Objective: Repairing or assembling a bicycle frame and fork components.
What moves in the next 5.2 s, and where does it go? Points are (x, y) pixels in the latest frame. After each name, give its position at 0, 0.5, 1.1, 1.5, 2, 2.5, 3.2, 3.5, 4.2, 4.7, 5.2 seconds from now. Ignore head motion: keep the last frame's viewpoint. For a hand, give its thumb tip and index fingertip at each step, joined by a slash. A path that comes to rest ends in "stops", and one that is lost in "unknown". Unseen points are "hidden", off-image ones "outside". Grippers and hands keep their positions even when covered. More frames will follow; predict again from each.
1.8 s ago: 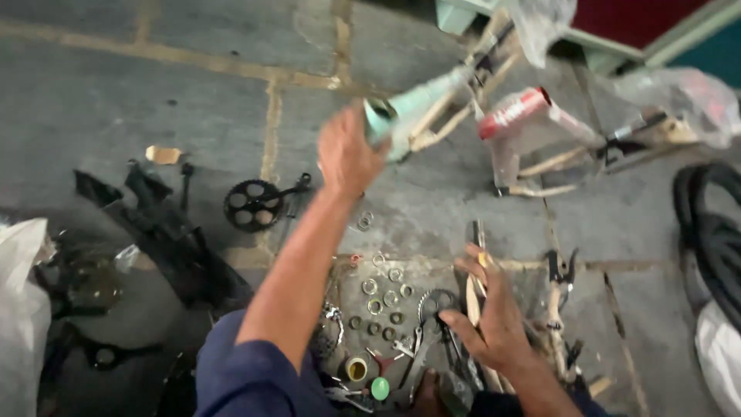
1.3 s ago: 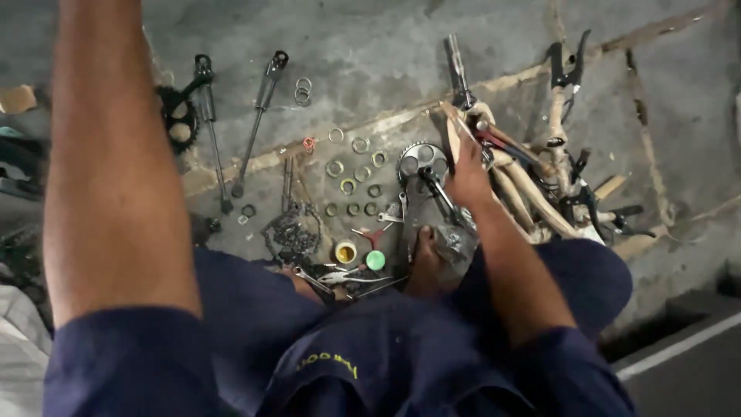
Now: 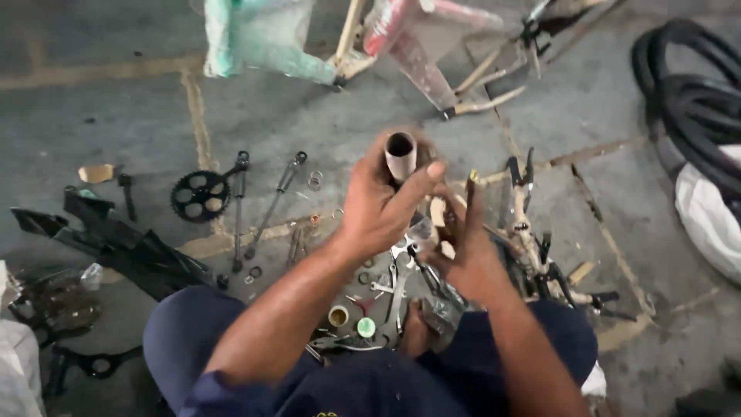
paper-wrapped bicycle fork: (417, 214) (263, 271) (257, 270) (254, 272) (245, 283) (232, 285) (240, 286) (246, 284) (247, 281) (243, 280) (241, 278)
left hand: (437, 181)/(412, 142) (232, 207)/(260, 173) (219, 194)/(257, 171) (214, 196)/(252, 173) (204, 224)/(258, 202) (195, 226)/(243, 187) (187, 238)/(265, 213) (192, 236)/(272, 217) (212, 231)/(275, 210) (209, 232)/(275, 213) (219, 232)/(271, 203)
right hand: (422, 256)/(478, 183) (421, 277)/(334, 213) (374, 315)/(337, 228) (349, 350)/(334, 249) (356, 337)/(344, 241) (356, 357)/(362, 266) (348, 354)/(336, 234) (366, 318)/(324, 232) (335, 329)/(325, 234) (328, 337)/(324, 240) (327, 375)/(327, 268)

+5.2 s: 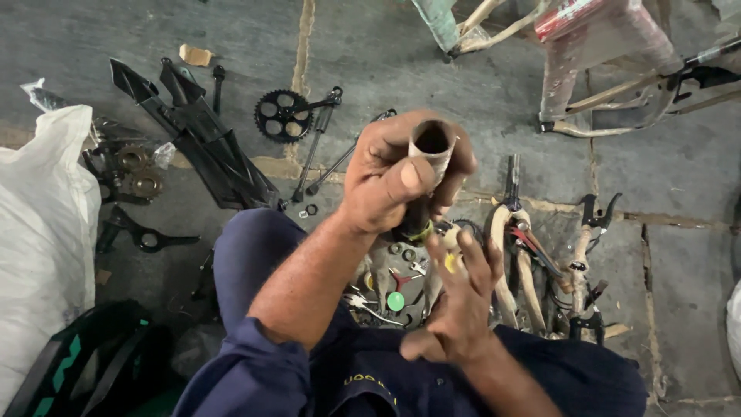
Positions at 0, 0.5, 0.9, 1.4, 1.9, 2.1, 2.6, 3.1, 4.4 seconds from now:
paper-wrapped bicycle fork: (413, 232) (406, 242) (404, 240) (409, 237) (408, 236) (409, 234) (412, 233) (410, 239) (385, 179)
left hand: (424, 175)/(459, 161) (393, 152)/(459, 156) (387, 142)/(442, 136) (392, 138)/(443, 131) (393, 137)/(448, 133) (401, 139)/(453, 138) (424, 161)/(450, 133) (393, 145)/(450, 141) (380, 153)/(406, 124)
right hand: (412, 351)/(445, 244) (460, 342)/(480, 232) (431, 340)/(444, 231) (404, 319)/(430, 227) (419, 354)/(456, 248) (398, 351)/(431, 242) (431, 350)/(448, 252) (471, 338)/(476, 245) (398, 277)/(399, 256)

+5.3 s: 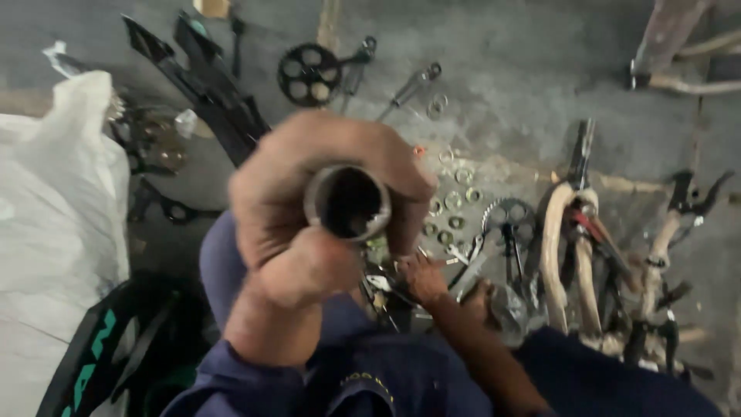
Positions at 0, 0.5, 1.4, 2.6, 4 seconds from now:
paper-wrapped bicycle fork: (353, 220) (327, 305) (329, 332) (338, 322) (367, 202)
left hand: (332, 240)/(402, 175) (281, 357)/(396, 261) (307, 368)/(403, 273) (319, 357)/(403, 261) (393, 241)/(398, 216)
right hand: (409, 278)/(403, 265) (509, 276)/(513, 233) (440, 345)/(460, 240) (409, 356)/(453, 276) (467, 340)/(520, 256)

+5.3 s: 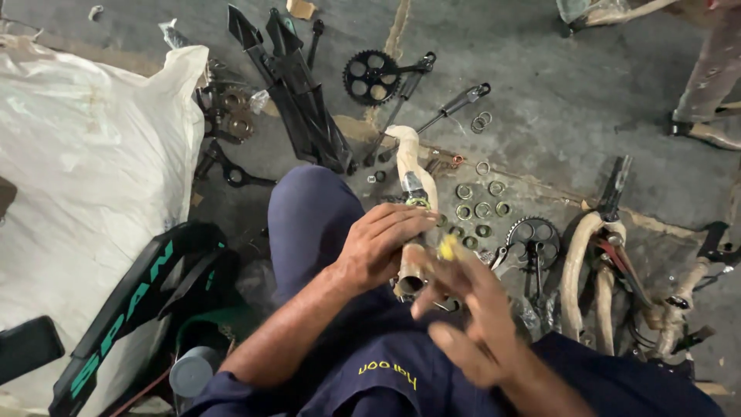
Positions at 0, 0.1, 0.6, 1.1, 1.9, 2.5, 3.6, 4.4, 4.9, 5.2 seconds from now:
paper-wrapped bicycle fork: (415, 197) (413, 197) (402, 197) (395, 200) (400, 204) (381, 208) (366, 214) (367, 218) (374, 214) (376, 214)
left hand: (423, 249)/(430, 220) (423, 251)/(430, 220) (416, 242)/(417, 215) (412, 242)/(411, 216) (399, 255)/(417, 220) (396, 251)/(392, 227) (386, 252)/(376, 228) (385, 247)/(380, 227) (389, 244)/(385, 223) (392, 244)/(386, 222)
right hand: (444, 324)/(466, 244) (451, 334)/(468, 253) (450, 319)/(427, 262) (468, 344)/(463, 246) (456, 347)/(465, 246) (492, 294)/(409, 264) (473, 339)/(441, 238) (428, 327)/(433, 239) (412, 300)/(405, 253) (429, 311)/(438, 238)

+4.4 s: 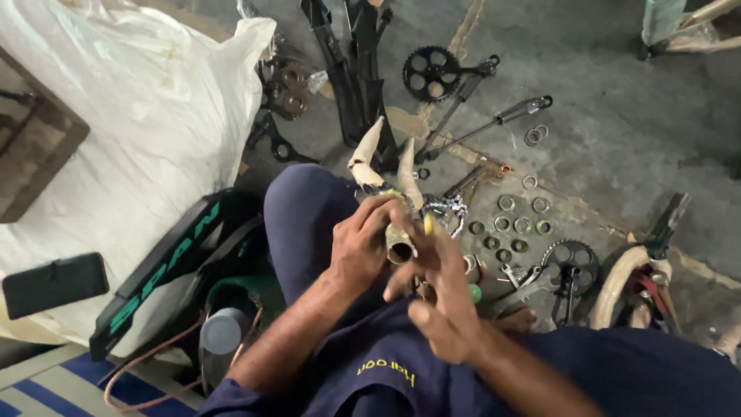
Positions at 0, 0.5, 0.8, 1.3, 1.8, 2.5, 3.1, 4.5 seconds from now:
paper-wrapped bicycle fork: (388, 195) (395, 192) (397, 192) (411, 182) (420, 174) (458, 146) (472, 145) (458, 153)
left hand: (400, 227)/(399, 205) (405, 224)/(404, 201) (407, 225)/(405, 201) (404, 222)/(419, 192) (421, 214)/(410, 188) (469, 168)/(453, 139) (486, 174)/(460, 144) (458, 199)/(464, 174)
right hand: (426, 302)/(447, 219) (416, 278)/(418, 231) (430, 288)/(451, 217) (435, 305)/(476, 215) (418, 286)/(450, 210) (515, 247)/(531, 207) (448, 291)/(444, 274) (448, 255)/(477, 199)

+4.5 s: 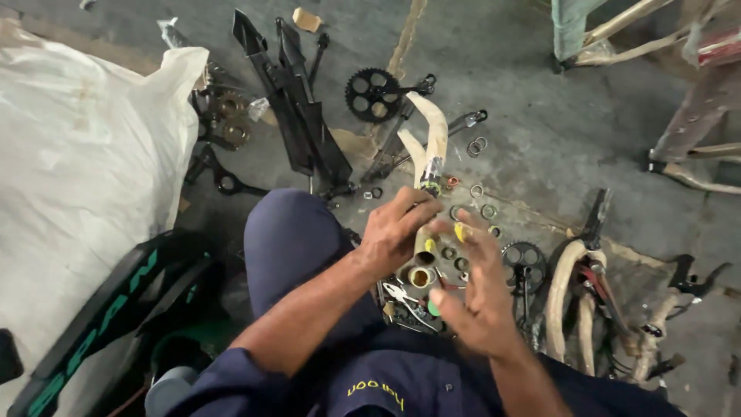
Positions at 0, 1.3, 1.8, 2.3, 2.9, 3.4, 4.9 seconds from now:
paper-wrapped bicycle fork: (431, 183) (470, 206) (472, 213) (473, 214) (475, 216) (476, 209) (467, 213)
left hand: (435, 229)/(440, 204) (484, 247)/(497, 239) (486, 254)/(501, 245) (486, 255)/(501, 248) (482, 259)/(500, 251) (481, 255)/(509, 241) (478, 262)/(497, 253)
right hand: (439, 295)/(463, 238) (481, 317)/(540, 272) (512, 344)/(557, 311) (500, 340)/(520, 293) (504, 316)/(512, 296) (497, 312)/(523, 279) (490, 319)/(517, 279)

